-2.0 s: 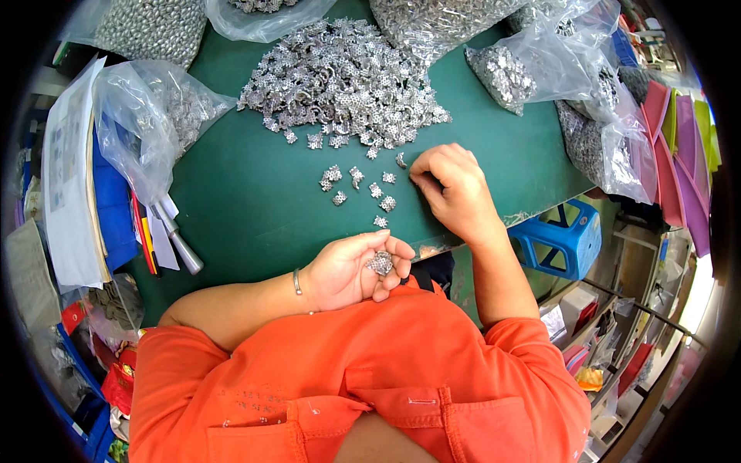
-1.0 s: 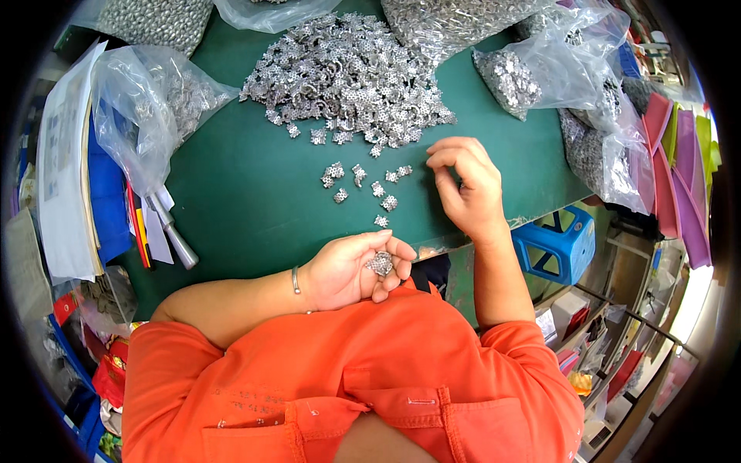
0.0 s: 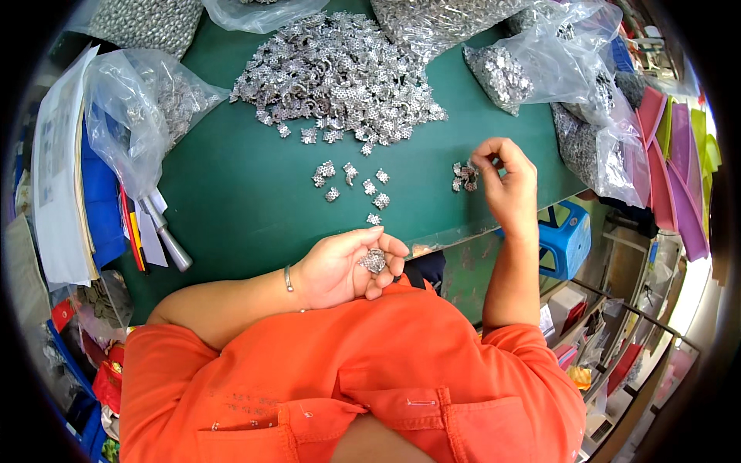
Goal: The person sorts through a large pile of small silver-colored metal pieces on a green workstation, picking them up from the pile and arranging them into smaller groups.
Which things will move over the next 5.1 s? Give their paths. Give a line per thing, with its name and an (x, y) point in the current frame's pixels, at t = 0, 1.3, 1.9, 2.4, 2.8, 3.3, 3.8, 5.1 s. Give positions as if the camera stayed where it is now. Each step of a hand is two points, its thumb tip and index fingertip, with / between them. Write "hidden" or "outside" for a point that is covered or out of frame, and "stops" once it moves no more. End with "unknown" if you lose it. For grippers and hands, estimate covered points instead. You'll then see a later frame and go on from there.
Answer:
handful of small silver metal pieces: hidden (375, 262) (374, 261) (374, 261) (372, 261) (374, 261) (374, 261) (379, 282)
small silver metal piece: (369, 186) (369, 186) (369, 186) (369, 186) (369, 186) (369, 186) (369, 186) (462, 169)
small silver metal piece: (381, 200) (380, 199) (402, 185) (402, 185) (473, 171) hidden hidden hidden
right hand: (480, 157)/(483, 155) (391, 206)/(395, 199) (429, 178)/(431, 173) (424, 179)/(425, 174) (484, 170)/(487, 166) (396, 187)/(395, 182) (419, 173)/(418, 168) (470, 175)/(470, 171)

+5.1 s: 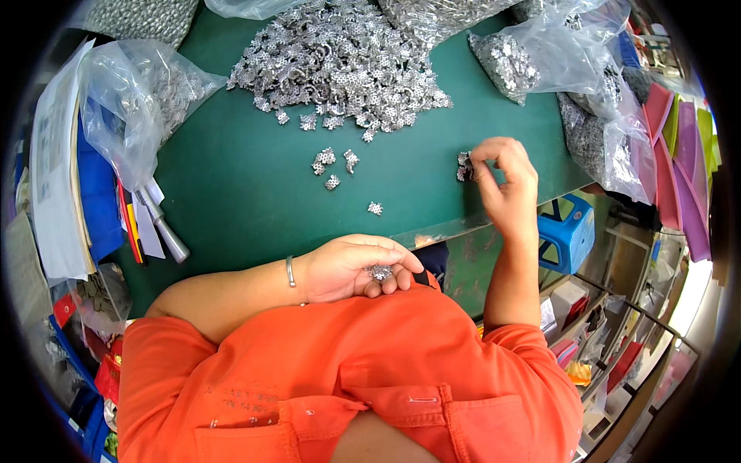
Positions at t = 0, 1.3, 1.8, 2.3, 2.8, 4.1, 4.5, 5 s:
handful of small silver metal pieces: (380, 273) (377, 259) stops
small silver metal piece: (325, 156) (325, 156) (325, 156) (325, 156) (325, 156) (367, 175) (376, 155) (367, 155)
small silver metal piece: (318, 167) (318, 167) (318, 167) (318, 167) (318, 167) hidden hidden (385, 168)
left hand: (393, 249)/(415, 267) (379, 216)/(412, 247) (378, 215)/(411, 247) (374, 209)/(411, 241) (375, 212)/(408, 244) (383, 224)/(412, 246) unknown
right hand: (474, 163)/(474, 159) (384, 167)/(381, 162) (401, 165)/(392, 158) (395, 197)/(394, 193) (405, 150)/(406, 145) (387, 171)/(384, 160) (394, 165)/(390, 158) (397, 167)/(397, 160)

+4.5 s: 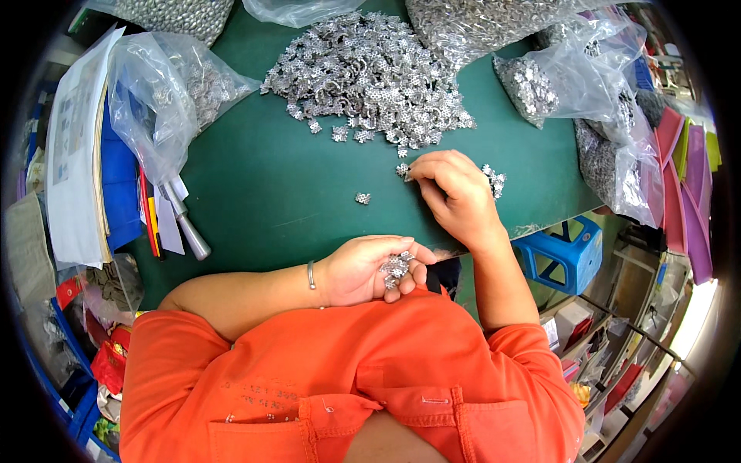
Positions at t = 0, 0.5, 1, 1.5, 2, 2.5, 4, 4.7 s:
small silver metal piece: hidden (410, 183) (414, 184) (408, 195) (398, 201) (422, 191) hidden hidden
right hand: (418, 181)/(415, 174) (421, 183)/(422, 177) (425, 184)/(429, 176) (417, 188)/(417, 185) (404, 200)/(407, 196) (454, 183)/(457, 184) (414, 178)/(416, 172) (377, 201)/(369, 191)

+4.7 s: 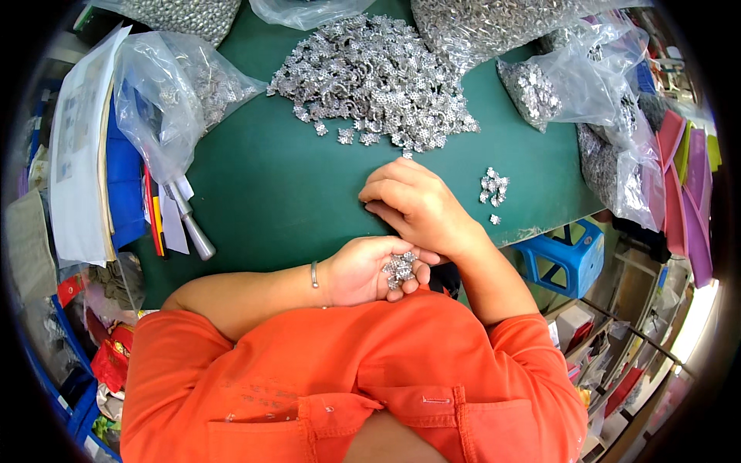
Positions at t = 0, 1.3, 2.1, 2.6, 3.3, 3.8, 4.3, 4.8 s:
small silver metal piece: (365, 205) (490, 172) hidden hidden hidden hidden hidden hidden
small silver metal piece: hidden hidden (390, 173) (390, 173) (390, 173) (390, 173) (390, 173) (406, 189)
right hand: (380, 204)/(373, 194) (497, 179)/(497, 173) (423, 190)/(411, 180) (397, 191)/(404, 180) (407, 198)/(405, 193) (390, 182)/(392, 173) (428, 178)/(424, 174) (417, 188)/(419, 186)

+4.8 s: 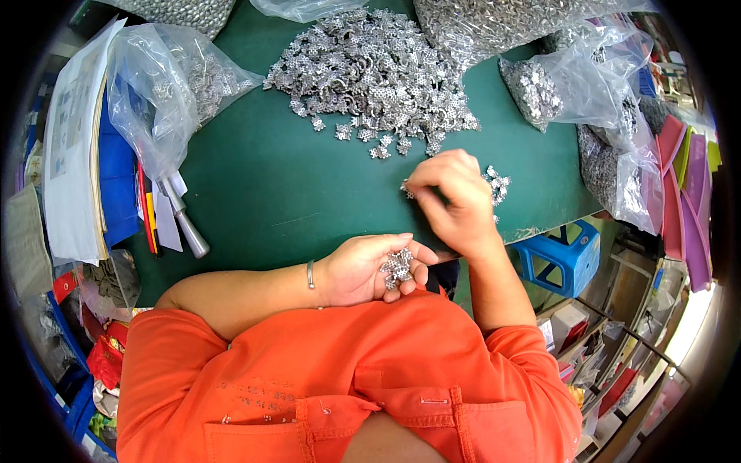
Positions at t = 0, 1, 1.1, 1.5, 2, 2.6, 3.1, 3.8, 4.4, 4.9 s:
small silver metal piece: (405, 186) (397, 175) (403, 171) (408, 170) hidden hidden hidden hidden hidden hidden
small silver metal piece: hidden hidden hidden hidden (400, 189) (399, 194) (422, 186) stops
right hand: (416, 185)/(418, 183) (414, 184)/(411, 181) (417, 180)/(414, 177) (419, 177)/(419, 175) (417, 195)/(413, 197) (410, 192)/(411, 191) (419, 158)/(420, 157) (443, 165)/(435, 160) (426, 220)/(430, 213) (446, 176)/(448, 170)

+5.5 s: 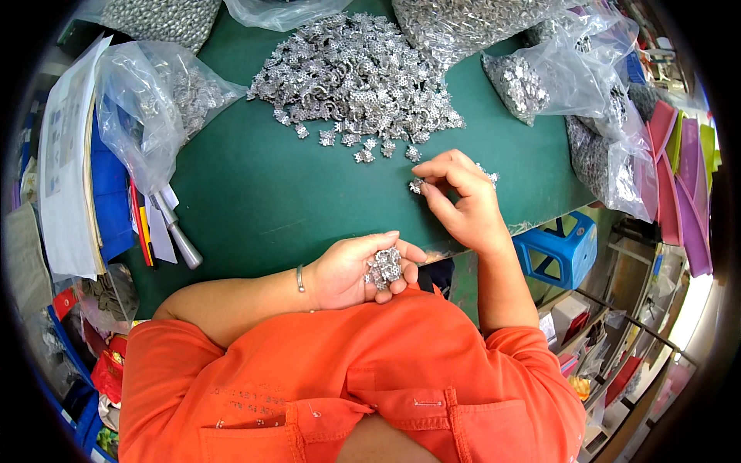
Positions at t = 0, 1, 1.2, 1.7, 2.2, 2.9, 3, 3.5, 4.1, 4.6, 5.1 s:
handful of small silver metal pieces: (384, 266) (380, 260) (378, 253) (367, 248) (355, 231) (354, 229) (354, 229) (358, 241) (362, 239) (379, 265) (373, 266)
small silver metal piece: (416, 185) (413, 203) (410, 214) (401, 221) (392, 222) (393, 220) (393, 221) (386, 213) (383, 185) (406, 197) (427, 208)
left hand: (390, 227)/(418, 257) (389, 224)/(411, 239) (387, 216)/(405, 228) (377, 215)/(385, 227) (380, 222)/(388, 226) (380, 220)/(388, 223) (380, 221)/(387, 225) (376, 216)/(386, 223) (371, 203)/(388, 212) (404, 248)/(409, 263) (395, 246)/(402, 261)
right hand: (427, 183)/(419, 173) (421, 205)/(426, 187) (420, 211)/(425, 195) (412, 220)/(416, 206) (406, 227)/(411, 226) (395, 227)/(404, 216) (389, 229)/(399, 214) (412, 198)/(421, 186) (406, 175)/(404, 167) (397, 183)/(391, 177) (486, 189)/(487, 183)

